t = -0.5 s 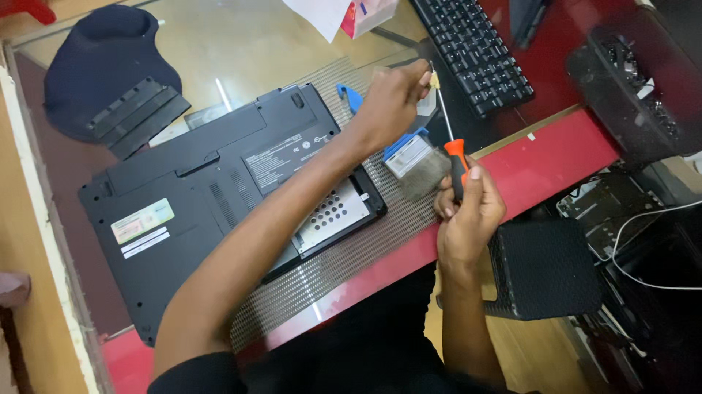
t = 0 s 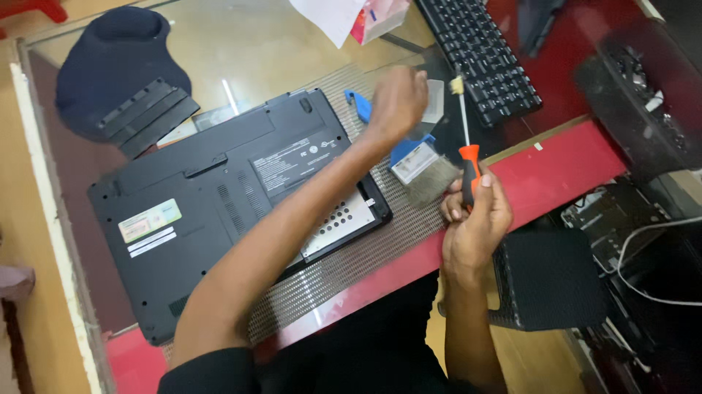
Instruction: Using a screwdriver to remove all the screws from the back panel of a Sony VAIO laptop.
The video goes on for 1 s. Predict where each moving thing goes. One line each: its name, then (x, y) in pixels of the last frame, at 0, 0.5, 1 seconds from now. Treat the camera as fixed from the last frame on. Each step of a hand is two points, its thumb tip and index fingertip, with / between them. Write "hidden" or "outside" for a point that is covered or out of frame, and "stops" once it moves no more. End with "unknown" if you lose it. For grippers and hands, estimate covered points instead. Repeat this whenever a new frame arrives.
left hand: (427, 72)/(418, 98) (434, 103)/(442, 100) (410, 98)/(410, 104)
right hand: (486, 183)/(468, 179) (483, 179)/(471, 165) (501, 189)/(473, 173)

